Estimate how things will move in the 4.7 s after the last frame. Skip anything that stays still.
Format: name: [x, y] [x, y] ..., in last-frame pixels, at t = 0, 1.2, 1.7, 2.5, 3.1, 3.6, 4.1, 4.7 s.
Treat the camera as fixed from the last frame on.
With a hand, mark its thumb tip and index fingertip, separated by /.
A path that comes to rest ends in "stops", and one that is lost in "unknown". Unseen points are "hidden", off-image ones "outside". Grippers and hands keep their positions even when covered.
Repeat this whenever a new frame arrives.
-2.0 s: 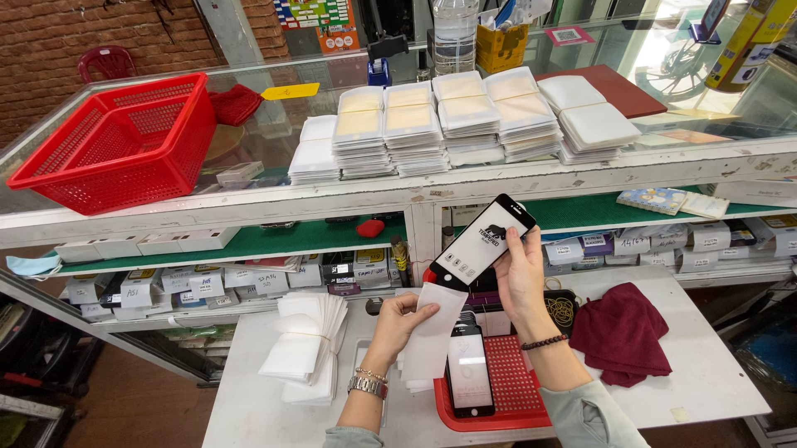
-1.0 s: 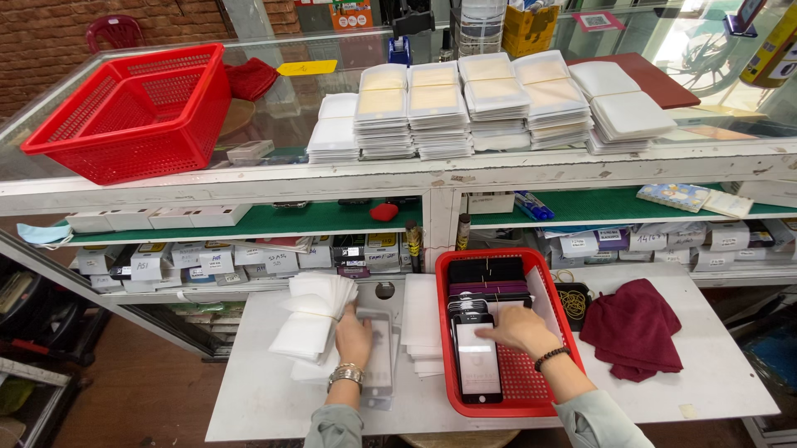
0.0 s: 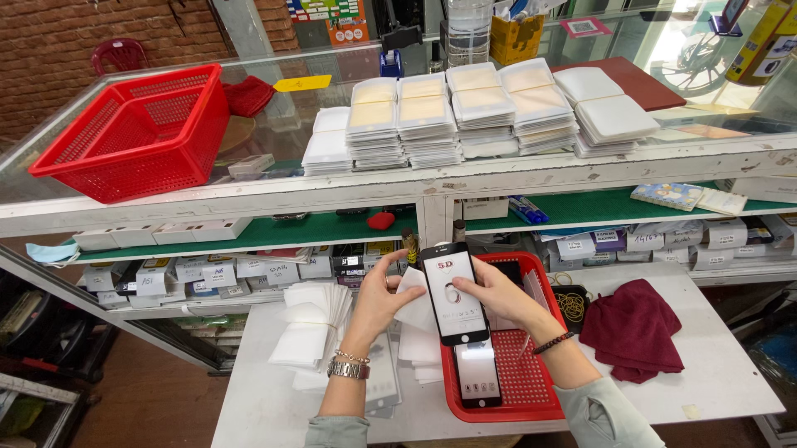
black-edged screen protector with red 6: [455, 294] [493, 246] [478, 238] [440, 274] [378, 356] [386, 376] stops
translucent white sleeve: [418, 302] [431, 313] [441, 320] [425, 321] [378, 358] [386, 377] stops
black-edged screen protector with rhino logo: [477, 367] [477, 367] [477, 367] [477, 367] [477, 367] [508, 339] [478, 320] [470, 314]
translucent white sleeve: hidden hidden hidden hidden [423, 323] [407, 303] [432, 334] [428, 299]
left hand: [422, 292]/[407, 253] [431, 286]/[430, 282] [436, 290]/[437, 287] [429, 290]/[434, 294] [398, 323]/[387, 308] [403, 297]/[402, 298] [445, 324]/[448, 313] [428, 294]/[427, 293]
right hand: [455, 279]/[448, 265] [500, 242]/[497, 230] [493, 235]/[491, 223] [457, 240]/[455, 227] [466, 346]/[493, 333] [497, 320]/[501, 315] [459, 303]/[445, 281] [467, 292]/[461, 293]

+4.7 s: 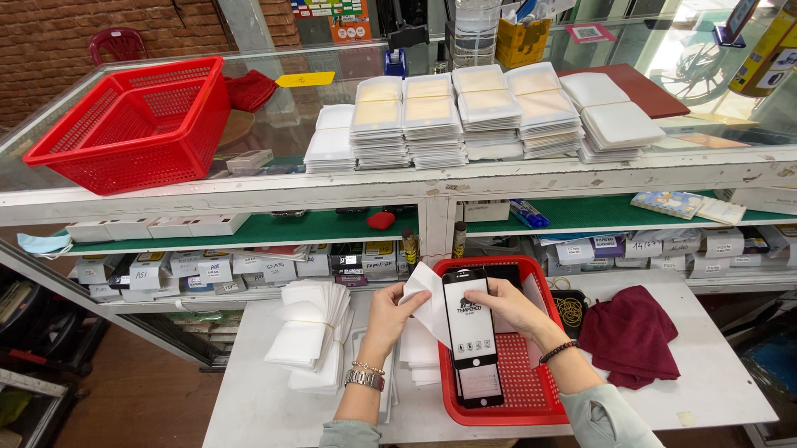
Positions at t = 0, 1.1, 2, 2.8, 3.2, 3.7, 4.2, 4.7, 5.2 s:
black-edged screen protector with rhino logo: [471, 317] [506, 242] [409, 336] [367, 377] stops
translucent white sleeve: [427, 300] [440, 312] [409, 336] [367, 377] stops
black-edged screen protector with 8D label: [479, 377] [479, 377] [479, 377] [504, 358] [507, 352] [447, 303] [491, 222] [461, 299] [500, 241]
translucent white sleeve: hidden hidden hidden [422, 325] [416, 320] [412, 316] [425, 292] [401, 276] [430, 321]
left hand: [427, 295]/[426, 294] [442, 306]/[436, 300] [408, 299]/[404, 290] [406, 318]/[397, 318] [416, 333]/[402, 330] [405, 296]/[405, 271] [427, 291]/[422, 291] [386, 281]/[366, 274] [430, 291]/[427, 291]
right hand: [466, 294]/[460, 295] [528, 233]/[521, 220] [453, 285]/[455, 284] [490, 344]/[499, 333] [489, 337]/[490, 323] [437, 297]/[430, 281] [510, 217]/[507, 204] [459, 280]/[455, 272] [511, 229]/[507, 221]

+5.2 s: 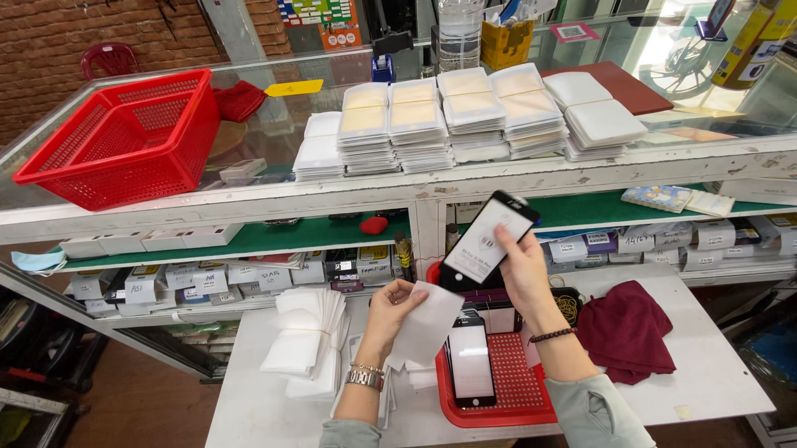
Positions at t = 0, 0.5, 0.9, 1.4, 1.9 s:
black-edged screen protector with 8D label: [489, 241] [477, 241] [462, 249] [443, 264] [383, 346]
translucent white sleeve: [426, 324] [422, 312] [425, 319] [425, 309] [384, 347]
left hand: [425, 293]/[422, 293] [424, 296]/[404, 276] [425, 297]/[408, 278] [416, 298]/[403, 281] [380, 299]/[369, 287]
right hand: [503, 229]/[498, 221] [493, 230]/[493, 215] [478, 238]/[476, 226] [452, 250]/[449, 237] [417, 289]/[410, 274]

